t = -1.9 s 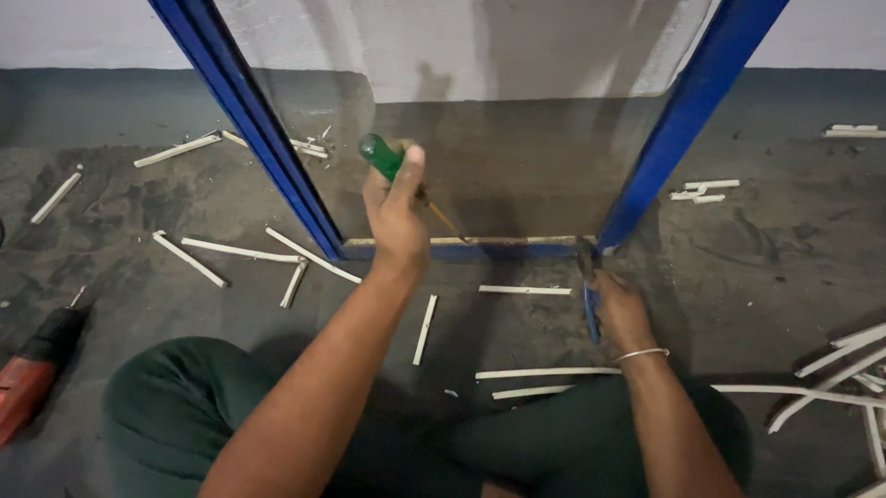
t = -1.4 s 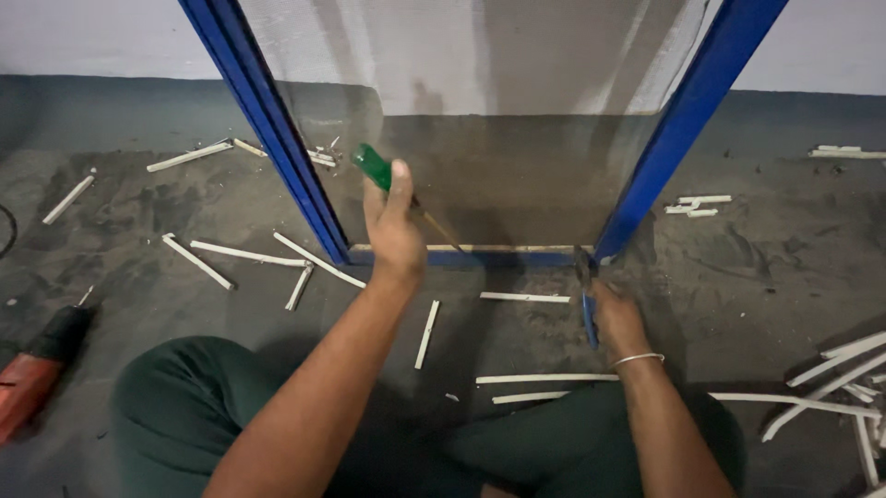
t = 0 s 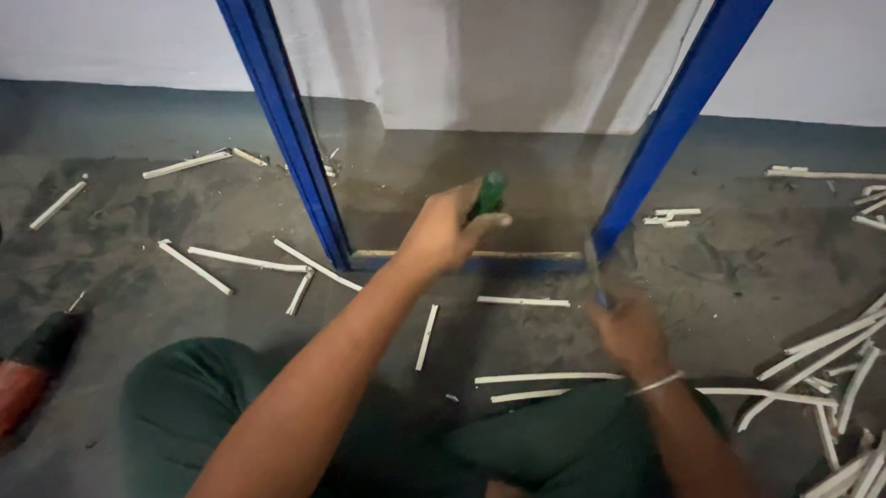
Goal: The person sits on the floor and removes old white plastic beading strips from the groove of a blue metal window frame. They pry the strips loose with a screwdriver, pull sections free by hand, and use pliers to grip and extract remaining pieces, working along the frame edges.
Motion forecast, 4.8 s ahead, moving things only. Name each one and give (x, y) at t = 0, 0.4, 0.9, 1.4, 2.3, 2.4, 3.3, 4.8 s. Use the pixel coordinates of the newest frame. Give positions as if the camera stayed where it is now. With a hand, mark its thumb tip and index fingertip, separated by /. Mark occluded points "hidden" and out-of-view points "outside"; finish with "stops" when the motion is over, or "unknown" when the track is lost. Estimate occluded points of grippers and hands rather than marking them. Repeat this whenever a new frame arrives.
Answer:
green-handled screwdriver: (482, 210) (493, 200) (500, 189) (502, 173) (501, 186) (501, 186) (473, 344) (574, 309)
blue-handled pliers: (598, 281) (552, 176) (592, 92) (772, 11) (617, 334) (597, 336) stops
left hand: (508, 219)/(492, 199) (514, 209)/(499, 201) (514, 191)/(500, 189) (515, 177)/(503, 182) (304, 188)/(270, 175) (307, 180)/(295, 167) (315, 180)/(332, 192) (318, 179)/(336, 192)
right hand: (586, 305)/(594, 295) (595, 196)/(598, 167) (614, 129)/(618, 88) (691, 26)/(686, 43) (607, 344)/(631, 328) (584, 288)/(602, 273) (460, 404)/(449, 409) (595, 338)/(581, 311)

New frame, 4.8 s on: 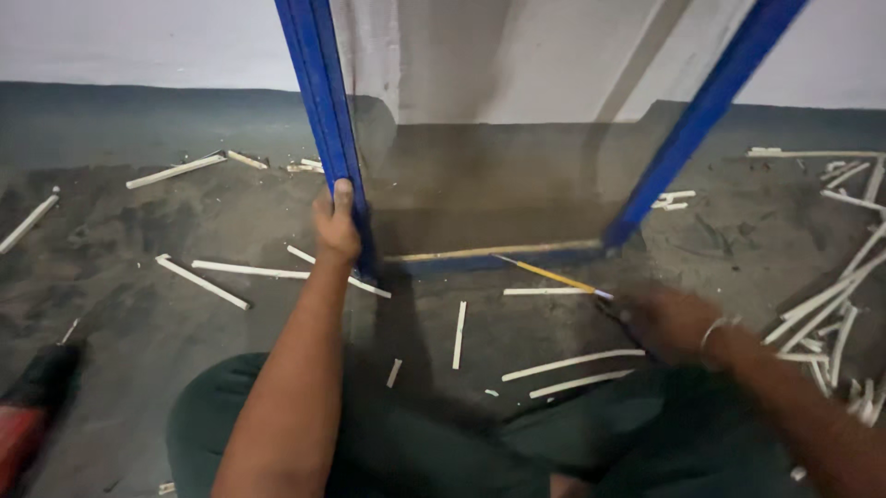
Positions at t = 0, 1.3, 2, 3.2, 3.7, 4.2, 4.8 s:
green-handled screwdriver: (604, 295) (575, 346) (596, 274) (438, 215) (426, 189) (392, 183) (401, 180)
blue-handled pliers: (619, 317) (619, 317) (619, 317) (619, 317) (619, 317) (601, 313) (488, 371)
left hand: (344, 179)/(357, 192) (328, 198)/(340, 213) (353, 183)/(356, 192) (441, 222)/(418, 171) (452, 180)/(429, 198) (417, 171)/(397, 198) (428, 175)/(409, 187)
right hand: (631, 321)/(612, 295) (593, 370)/(598, 383) (638, 326)/(595, 268) (387, 158)/(413, 162) (598, 275)/(608, 247) (583, 313)/(589, 304) (513, 371)/(479, 335)

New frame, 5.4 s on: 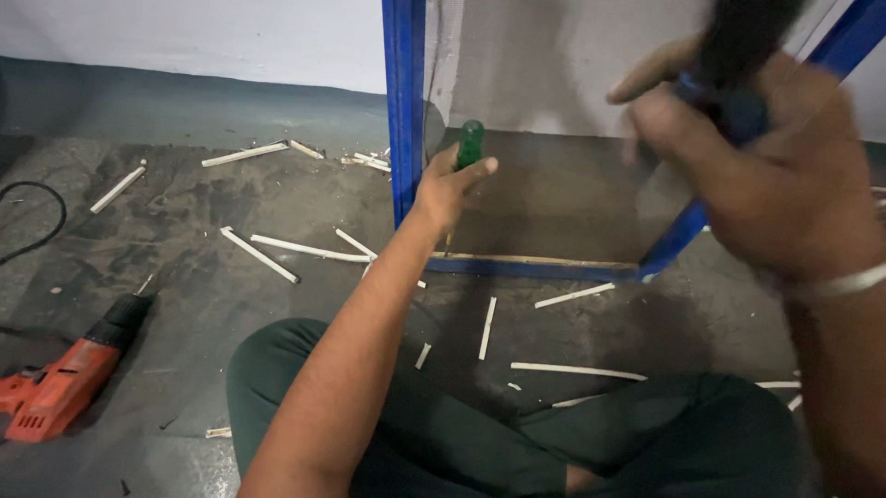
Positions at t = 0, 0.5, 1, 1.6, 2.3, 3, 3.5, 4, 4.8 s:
green-handled screwdriver: (464, 166) (473, 168) (481, 171) (481, 164) (474, 185) (449, 326) (546, 331) (537, 325) (524, 317)
blue-handled pliers: (727, 90) (584, 54) (524, 140) (515, 131) (574, 315) stops
left hand: (494, 163)/(475, 169) (500, 168)/(484, 174) (503, 175)/(499, 170) (502, 163)/(498, 164) (402, 174)/(397, 165) (408, 183)/(413, 202) (404, 182)/(412, 199) (406, 182)/(412, 193) (412, 187)/(416, 191)
right hand: (665, 141)/(658, 114) (568, 90)/(576, 65) (556, 155)/(545, 119) (544, 137)/(543, 105) (552, 274)/(560, 251) (441, 408)/(443, 397) (580, 375)/(565, 345) (455, 229)/(471, 227) (519, 323)/(517, 287)

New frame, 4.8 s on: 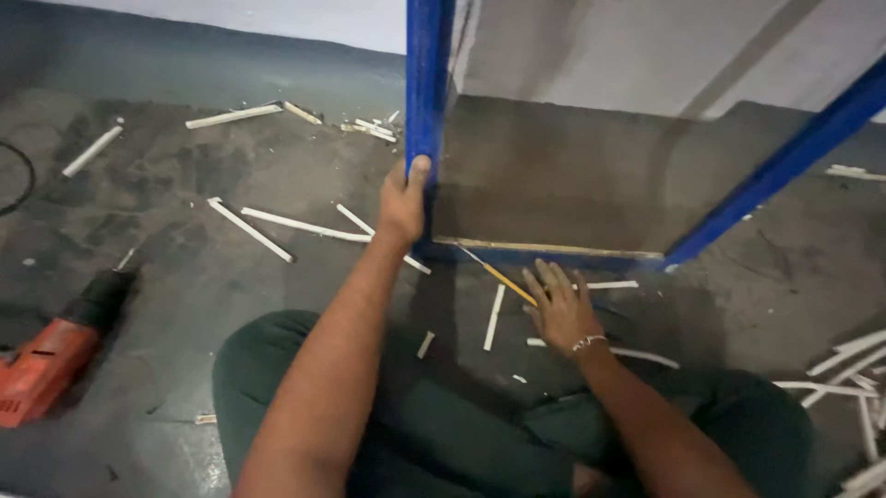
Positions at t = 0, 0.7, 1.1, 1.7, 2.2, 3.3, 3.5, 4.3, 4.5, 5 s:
green-handled screwdriver: (533, 302) (552, 305) (521, 316) (551, 317) (551, 261) (550, 288) (543, 277) (545, 278) (551, 284) (538, 309)
short dirty beading piece: (460, 241) (460, 241) (460, 241) (460, 241) (460, 241) (467, 230) (466, 229) (476, 226) (470, 223) (476, 207)
left hand: (422, 160)/(426, 164) (424, 163)/(431, 172) (445, 234)/(413, 191) (438, 241)/(392, 199) (441, 238)/(403, 203) (443, 233)/(393, 197) (443, 233)/(393, 197) (448, 238)/(394, 201) (449, 233)/(408, 207) (451, 236)/(405, 204)
right hand: (530, 309)/(529, 272) (542, 312)/(546, 304) (520, 313)/(516, 325) (554, 322)/(553, 322) (539, 263)/(552, 265) (544, 288)/(553, 296) (540, 276)/(545, 282) (538, 280)/(543, 287) (543, 287)/(554, 299) (528, 296)/(528, 319)

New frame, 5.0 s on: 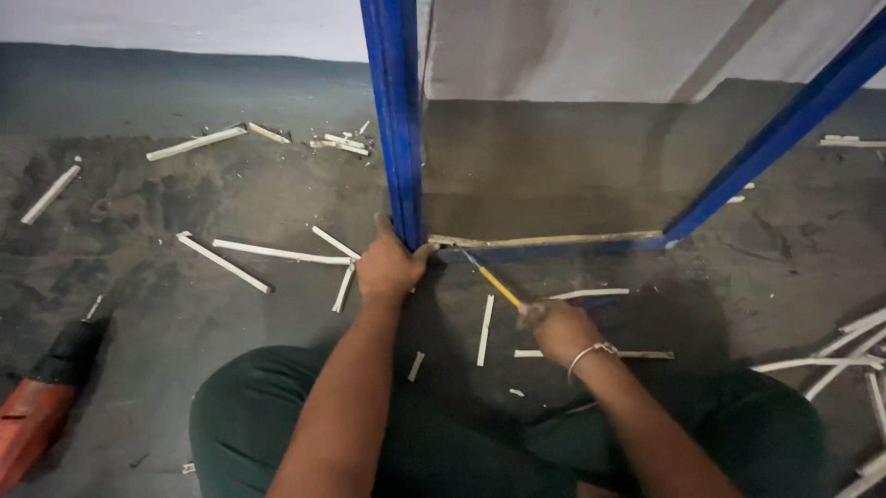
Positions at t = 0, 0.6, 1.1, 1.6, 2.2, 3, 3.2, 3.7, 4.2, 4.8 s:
green-handled screwdriver: (530, 314) (741, 239) (681, 226) (674, 224) (676, 224) (671, 224) (672, 222) (653, 254) (636, 281) (663, 228)
blue metal window frame: (543, 250) (522, 247) (515, 241) (516, 237) (509, 238) (507, 240) (509, 241) (511, 237) (514, 235) (495, 241)
short dirty beading piece: (454, 241) (454, 241) (454, 241) (454, 241) (428, 212) (470, 202) (488, 209) hidden hidden (445, 213)
left hand: (433, 247)/(383, 218) (401, 236)/(359, 237) (384, 222)/(372, 243) (385, 212)/(389, 210) (428, 222)/(373, 219) (446, 228)/(433, 205) (468, 234)/(457, 209) (463, 206)/(455, 202) (378, 202)/(376, 222) (554, 272)/(554, 253)
right hand: (517, 305)/(520, 327) (710, 229)/(697, 236) (672, 205)/(663, 209) (657, 206)/(667, 196) stops

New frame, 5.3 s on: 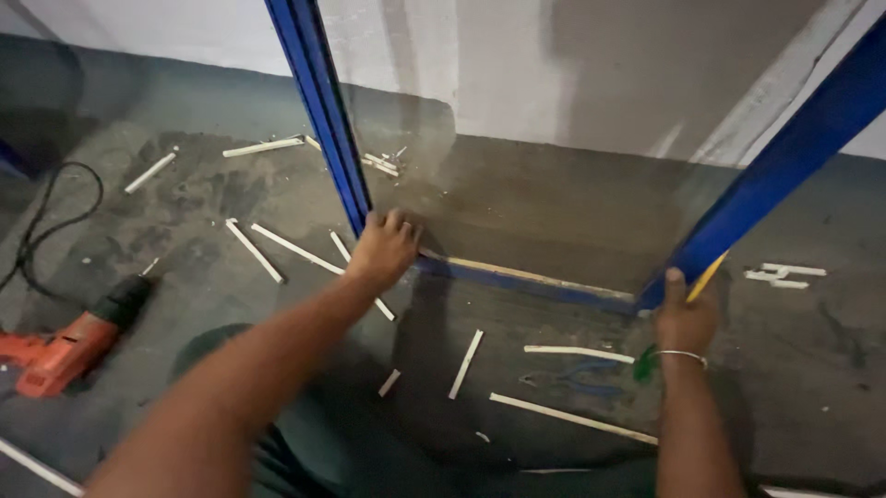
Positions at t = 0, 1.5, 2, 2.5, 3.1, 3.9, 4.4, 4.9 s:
green-handled screwdriver: (689, 300) (686, 294) (689, 292) (686, 297) (697, 285) (442, 250) (492, 242) (495, 238)
short dirty beading piece: (426, 253) (420, 268) (421, 269) (302, 250) (102, 220) hidden hidden hidden
left hand: (402, 255)/(406, 237) (403, 280)/(394, 286) (412, 274)/(403, 284) (452, 242)/(438, 243) (343, 294)/(323, 270) (449, 211)/(435, 242) (511, 196)/(489, 225) (509, 188)/(489, 218)
right hand: (671, 268)/(685, 270) (667, 265)/(691, 262) (671, 266)/(690, 260) (668, 270)/(689, 264) (687, 278)/(684, 283) (586, 403)/(592, 342) (586, 401)/(586, 342) (584, 399)/(581, 340)

